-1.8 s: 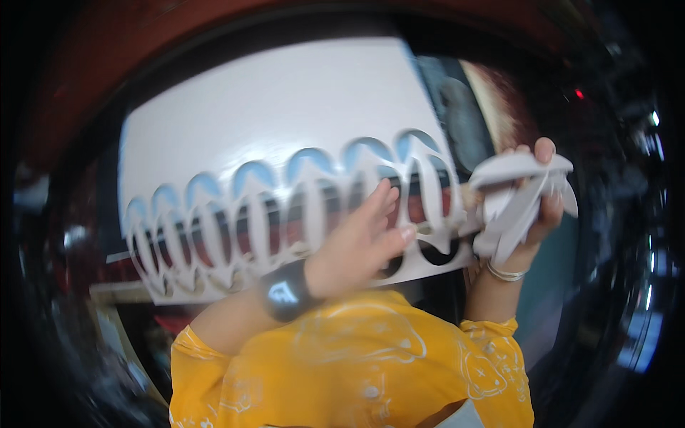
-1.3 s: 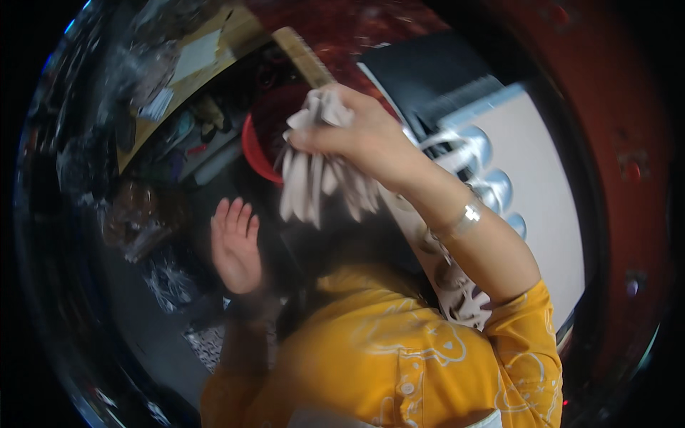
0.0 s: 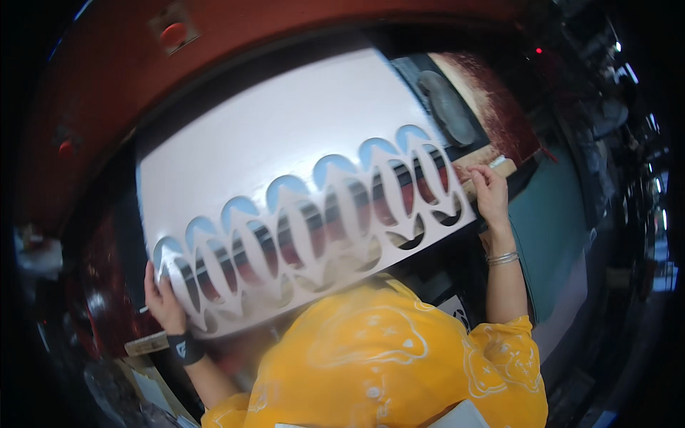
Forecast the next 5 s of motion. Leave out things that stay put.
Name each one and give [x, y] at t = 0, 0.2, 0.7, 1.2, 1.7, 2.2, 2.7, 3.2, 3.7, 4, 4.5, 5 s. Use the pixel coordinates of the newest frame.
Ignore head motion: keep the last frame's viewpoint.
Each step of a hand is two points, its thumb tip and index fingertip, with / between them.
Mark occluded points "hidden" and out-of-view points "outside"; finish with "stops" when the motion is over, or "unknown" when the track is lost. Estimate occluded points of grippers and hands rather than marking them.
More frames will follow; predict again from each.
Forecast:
pale pink leather sheet with cutouts: [289, 182] [295, 182] [305, 175] [288, 186] [307, 165] [306, 168] [309, 157] [304, 182] [309, 179] [315, 201] [318, 189] [297, 181]
grey metal cutting die: [446, 107] [446, 107] [434, 95] [258, 138] [185, 175] [172, 190] [168, 189] [171, 206] stops
left hand: [162, 278]/[149, 262] [170, 288]/[160, 272] [165, 237]/[156, 218] [196, 237]/[184, 219] [200, 260]/[188, 241] [194, 252]/[186, 254] [195, 253]/[187, 255] [208, 302]/[193, 288] [217, 294]/[205, 279] [213, 292]/[204, 277] [210, 288]/[203, 273] [218, 288]/[187, 254]
right hand: [477, 174]/[473, 169] [493, 174]/[492, 169] [427, 117]/[433, 88] [257, 156]/[245, 122] [187, 199]/[173, 163] [173, 207]/[165, 173] [173, 214]/[164, 178] [271, 105]/[281, 74] [452, 10]/[489, 19] [378, 170]/[388, 149] [319, 273]/[318, 251] [231, 191]/[235, 158]

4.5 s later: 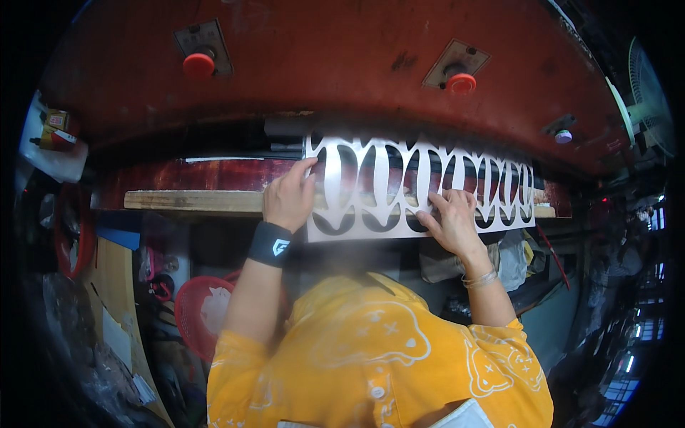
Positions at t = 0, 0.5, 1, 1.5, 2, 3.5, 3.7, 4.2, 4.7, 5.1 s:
pale pink leather sheet with cutouts: [417, 166] [407, 130] [420, 108] [421, 110] [408, 133] [417, 136] [421, 138] [414, 134] [410, 137] [418, 140]
grey metal cutting die: [336, 86] [336, 86] [356, 73] [378, 87] [374, 100] [374, 100] [372, 93] [418, 90] [413, 93] [414, 103]
left hand: [310, 180]/[312, 162] [318, 184]/[309, 135] [318, 189]/[311, 142] [317, 192]/[310, 146] [309, 190]/[305, 157] [306, 173]/[303, 137] [306, 178]/[304, 145] [309, 188]/[307, 157] [308, 183]/[305, 151] [307, 174]/[304, 148]
right hand: [422, 217]/[430, 199] [422, 106]/[426, 92] [342, 79]/[345, 55] [360, 98]/[369, 68] [511, 77]/[534, 77] [440, 153]/[446, 157] [374, 97]/[389, 72] [406, 96]/[410, 71] [406, 98]/[412, 76] [551, 82]/[572, 92]

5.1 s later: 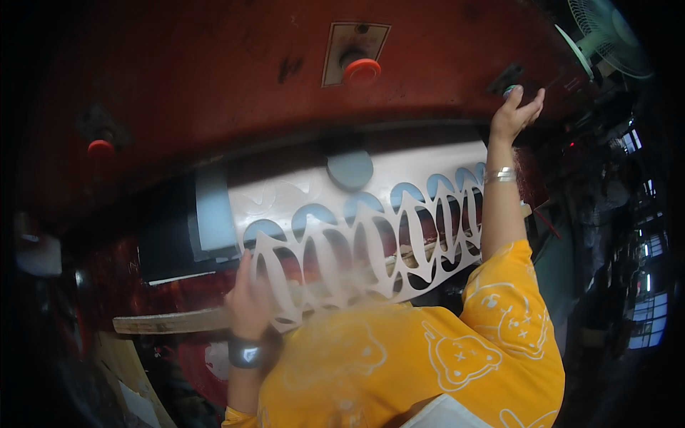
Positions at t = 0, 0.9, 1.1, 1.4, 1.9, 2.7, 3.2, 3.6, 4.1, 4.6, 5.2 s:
pale pink leather sheet with cutouts: [364, 203] [371, 230] [371, 227] [363, 205] [354, 191] [359, 200] [369, 215] [380, 216] [379, 209] [356, 191] [357, 188]
grey metal cutting die: [349, 163] [349, 163] [349, 163] [349, 163] [374, 139] [380, 152] [380, 152] [380, 152] [380, 152] [371, 142] [412, 129]
left hand: [260, 281]/[248, 252] [254, 272]/[243, 242] [254, 272]/[242, 241] [258, 277]/[246, 248] [258, 287]/[248, 257] [253, 282]/[245, 255] [248, 273]/[241, 247] [247, 273]/[239, 247] [246, 273]/[238, 247] [243, 282]/[237, 257] [246, 282]/[240, 256]
right hand: [510, 82]/[537, 85] [399, 261]/[402, 252] [400, 266]/[403, 253] [384, 190]/[387, 162] [369, 147]/[364, 113] [467, 106]/[483, 94] [519, 132]/[529, 124] [421, 253]/[426, 242] [425, 251]/[433, 245] [361, 145]/[370, 109] [400, 137]/[404, 105]

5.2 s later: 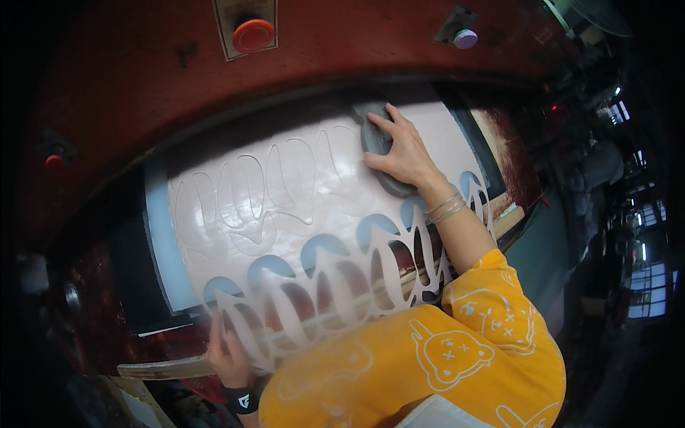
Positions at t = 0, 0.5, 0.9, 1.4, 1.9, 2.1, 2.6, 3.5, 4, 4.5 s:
pale pink leather sheet with cutouts: [326, 219] [331, 223] [337, 235] [352, 231] [355, 224] [330, 212] [301, 210] [296, 203] [298, 219] [298, 242]
grey metal cutting die: [383, 148] [391, 163] [391, 163] [391, 163] [391, 163] [391, 163] [372, 111] [391, 109] [396, 142] [396, 142]
left hand: [227, 334]/[215, 311] [226, 331]/[220, 310] [215, 319]/[212, 301] [205, 307]/[202, 289] [203, 309]/[192, 286] [201, 316]/[189, 290] [177, 326]/[163, 300] [179, 323]/[165, 299] [175, 322]/[168, 308] [177, 318]/[173, 308]
right hand: [369, 159]/[372, 116] [490, 99]/[521, 92] [506, 140]/[533, 129] [401, 266]/[409, 247] [412, 255]/[412, 242] [405, 172]/[406, 154] [361, 126]/[363, 91] [404, 103]/[404, 93] [472, 93]/[491, 87] [454, 176]/[459, 160]

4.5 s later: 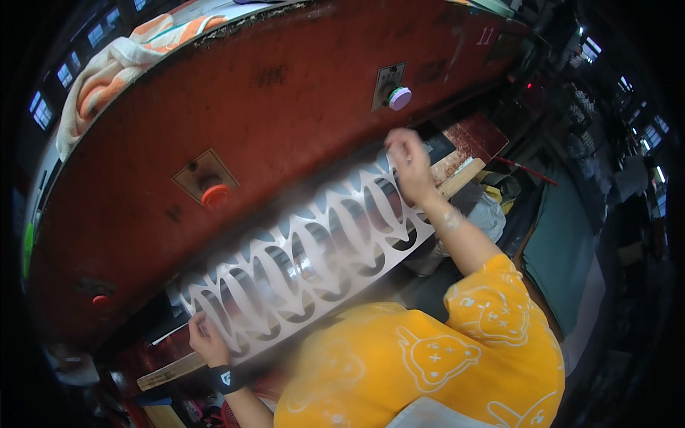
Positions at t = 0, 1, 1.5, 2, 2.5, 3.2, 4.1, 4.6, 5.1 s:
pale pink leather sheet with cutouts: [300, 246] [292, 226] [298, 198] [295, 197] [292, 196] [299, 192] [292, 215] [306, 229] [313, 219]
grey metal cutting die: [338, 143] [338, 143] [330, 128] [354, 121] [352, 124] [346, 142] stops
left hand: [207, 320]/[204, 314] [197, 298]/[184, 289] [295, 214]/[285, 186] unknown
right hand: [390, 153]/[394, 141] [375, 215]/[380, 209] [335, 146]/[333, 125] [361, 143]/[356, 126] [360, 140]/[355, 124] [408, 99]/[400, 96] [390, 90]/[411, 73] [387, 116]/[412, 89] [407, 181]/[408, 181]

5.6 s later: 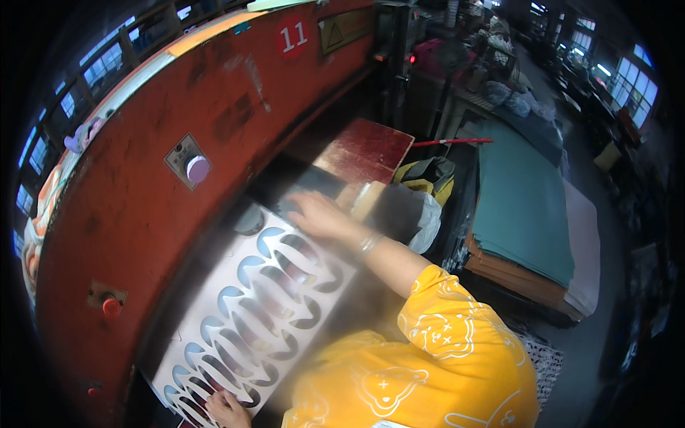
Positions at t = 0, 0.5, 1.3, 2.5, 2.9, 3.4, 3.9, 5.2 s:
pale pink leather sheet with cutouts: [236, 305] [257, 339] [273, 355] [252, 351] [251, 339] [249, 342] [239, 352] [229, 371]
grey metal cutting die: [246, 219] [286, 217] [336, 214] stops
stack of small pink leather cutouts: hidden hidden hidden [309, 276] [284, 326] [248, 338] [285, 356] [261, 376]
left hand: [224, 392]/[221, 394] outside outside [294, 274]/[289, 271] [306, 330]/[281, 333] [228, 328]/[240, 332] [302, 359]/[277, 349] [271, 384]/[255, 367]
right hand: [291, 223]/[290, 209] [299, 238]/[292, 221] [381, 301]/[389, 304] [338, 274]/[340, 285] [323, 318]/[325, 320] [333, 316]/[329, 315] [283, 339]/[289, 346] [268, 373]/[269, 370]

